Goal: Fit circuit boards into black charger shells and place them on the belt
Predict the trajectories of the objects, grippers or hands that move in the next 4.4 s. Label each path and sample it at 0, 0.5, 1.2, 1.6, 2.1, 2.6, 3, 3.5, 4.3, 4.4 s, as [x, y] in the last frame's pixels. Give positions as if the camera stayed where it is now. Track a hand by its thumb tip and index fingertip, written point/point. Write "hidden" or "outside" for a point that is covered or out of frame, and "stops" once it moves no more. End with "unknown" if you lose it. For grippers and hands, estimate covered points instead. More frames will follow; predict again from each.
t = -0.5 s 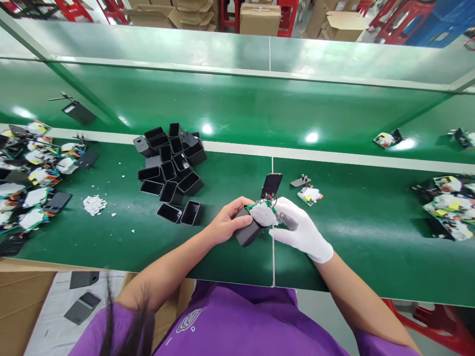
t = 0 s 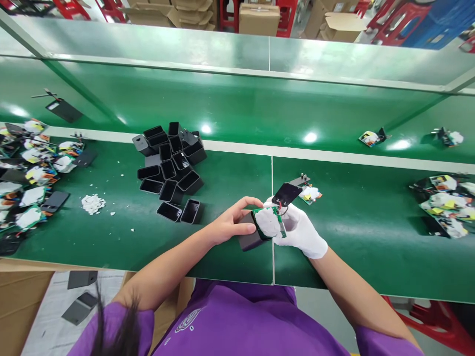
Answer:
black charger shell: [252, 233] [251, 219] [254, 223] [254, 223] [254, 224] [254, 226] [253, 226] [253, 218] [263, 212] [263, 213]
circuit board with black plug cap: [269, 222] [266, 217] [267, 225] [266, 226] [265, 226] [266, 228] [265, 228] [264, 215] [256, 208] [256, 209]
left hand: [256, 228]/[261, 209] [265, 233]/[263, 203] [262, 236]/[267, 207] [261, 235]/[269, 207] [257, 234]/[270, 207] [257, 235]/[271, 209] [256, 235]/[269, 209] [259, 229]/[266, 205] [259, 213]/[260, 198] [259, 214]/[260, 198]
right hand: [270, 238]/[261, 204] [262, 229]/[263, 196] [260, 240]/[265, 212] [257, 240]/[264, 212] [258, 237]/[264, 216] [259, 242]/[265, 215] [257, 239]/[263, 212] [253, 224]/[251, 205] [252, 215]/[249, 201] [253, 215]/[249, 200]

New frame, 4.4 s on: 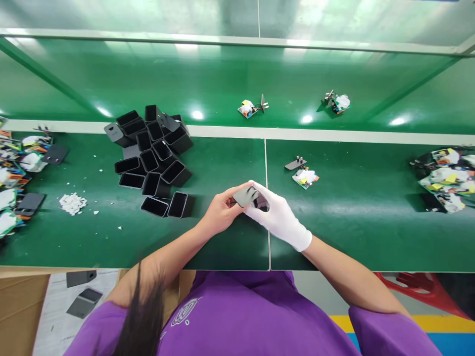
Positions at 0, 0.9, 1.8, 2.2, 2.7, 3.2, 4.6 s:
black charger shell: [257, 201] [244, 202] [244, 209] [240, 211] [237, 210] [236, 219] [147, 88]
circuit board with black plug cap: [249, 198] [240, 194] hidden hidden [237, 205] [234, 209] [142, 76]
circuit board with black plug cap: [247, 109] [247, 109] [247, 109] [247, 109] [247, 109] [247, 109] [68, 55]
circuit board with black plug cap: [340, 102] [340, 102] [340, 102] [340, 102] [340, 102] [340, 102] [224, 102]
left hand: [252, 203]/[254, 185] [252, 201]/[246, 183] [233, 178]/[258, 207] [228, 176]/[252, 212] [252, 215]/[249, 191] [253, 210]/[252, 187] [43, 25]/[68, 50]
right hand: [245, 204]/[242, 188] [255, 193]/[245, 189] [239, 210]/[238, 183] [241, 212]/[238, 187] [244, 213]/[245, 177] [241, 210]/[236, 176] [220, 122]/[222, 106]

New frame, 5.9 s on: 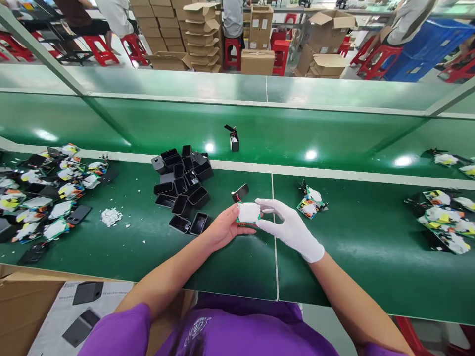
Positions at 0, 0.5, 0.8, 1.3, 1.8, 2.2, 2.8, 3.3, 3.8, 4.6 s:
black charger shell: [199, 223] [199, 223] [204, 223] [213, 223] [243, 218] [248, 221] [247, 228] stops
circuit board with black plug cap: [249, 213] [253, 228] [272, 208] [270, 216] [267, 218] [265, 219] [257, 224] stops
left hand: [241, 205]/[252, 207] [242, 216]/[261, 232] [237, 210]/[235, 209] [215, 231]/[220, 213] [252, 228]/[248, 204] [250, 233]/[253, 208] [253, 238]/[257, 213] stops
right hand: [256, 220]/[252, 201] [261, 234]/[242, 215] [278, 212]/[266, 197] [277, 218]/[264, 199] [273, 225]/[263, 202] [263, 234]/[265, 206] [252, 244]/[255, 214] [250, 242]/[253, 212] [250, 244]/[254, 212] [253, 246]/[253, 213]

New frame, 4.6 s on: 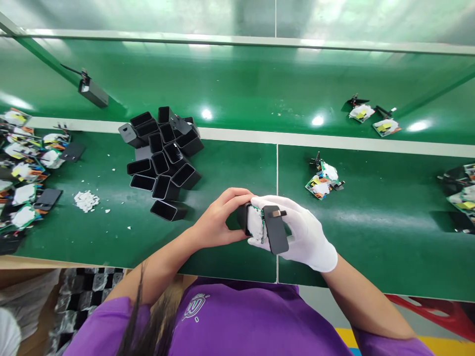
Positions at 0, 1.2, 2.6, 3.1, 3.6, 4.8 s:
black charger shell: [244, 220] [249, 202] [248, 198] [228, 188] [238, 205] [262, 207]
circuit board with black plug cap: [257, 223] [247, 219] [240, 220] [205, 181] hidden [265, 215]
left hand: [248, 226]/[258, 200] [249, 214]/[255, 190] [244, 209]/[250, 181] [223, 180]/[248, 179] [240, 200]/[253, 212] [249, 204]/[253, 182]
right hand: [251, 238]/[253, 203] [246, 217]/[248, 181] [247, 210]/[250, 176] [239, 212]/[252, 174] [238, 215]/[241, 189] [249, 204]/[250, 183]

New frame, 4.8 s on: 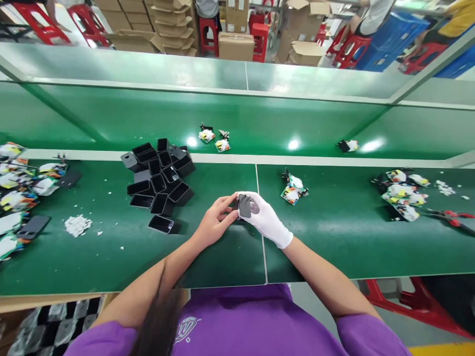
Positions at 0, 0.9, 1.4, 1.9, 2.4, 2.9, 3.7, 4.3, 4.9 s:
black charger shell: [245, 208] [241, 123] [189, 131] stops
circuit board with black plug cap: [244, 205] [253, 122] [145, 119] stops
circuit board with black plug cap: [351, 145] [351, 145] [315, 140] [293, 151] [218, 216] [226, 214] [236, 233] [241, 226] [252, 209]
left hand: [236, 211]/[238, 194] [231, 201]/[233, 197] [234, 207]/[239, 205] [233, 205]/[237, 204] [231, 201]/[239, 196] [226, 199]/[239, 205] [225, 217]/[249, 231] [237, 223]/[244, 220] [178, 221]/[154, 209]
right hand: [236, 211]/[236, 195] [255, 136]/[258, 130] [308, 140]/[312, 139] [281, 153]/[287, 156] [241, 204]/[240, 196] [235, 216]/[235, 195] [240, 254]/[221, 220] [237, 241]/[232, 209] [255, 201]/[246, 193]

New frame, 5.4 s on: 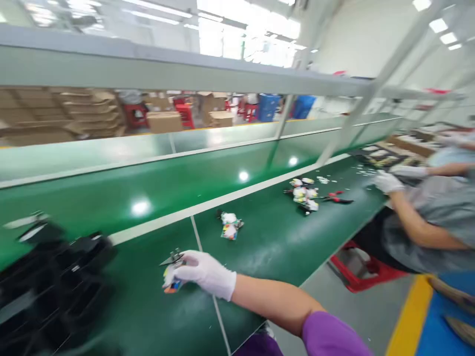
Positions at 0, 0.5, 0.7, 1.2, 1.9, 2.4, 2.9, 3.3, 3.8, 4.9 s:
circuit board with black plug cap: [173, 276] [182, 260] [188, 252] [187, 262] [181, 277] [180, 272] [169, 274] [180, 290] [188, 273] [180, 287]
black charger shell: [120, 315] [163, 279] [176, 267] [179, 275] [174, 286] [176, 299] [166, 302] [175, 320] [185, 285] [185, 293]
right hand: [174, 273]/[171, 272] [191, 251]/[181, 246] [190, 248]/[187, 240] [185, 274]/[185, 238] [182, 287]/[172, 258] [184, 276]/[179, 254] [182, 273]/[179, 269] [180, 301]/[165, 284] [178, 293]/[184, 260] [175, 320]/[175, 273]

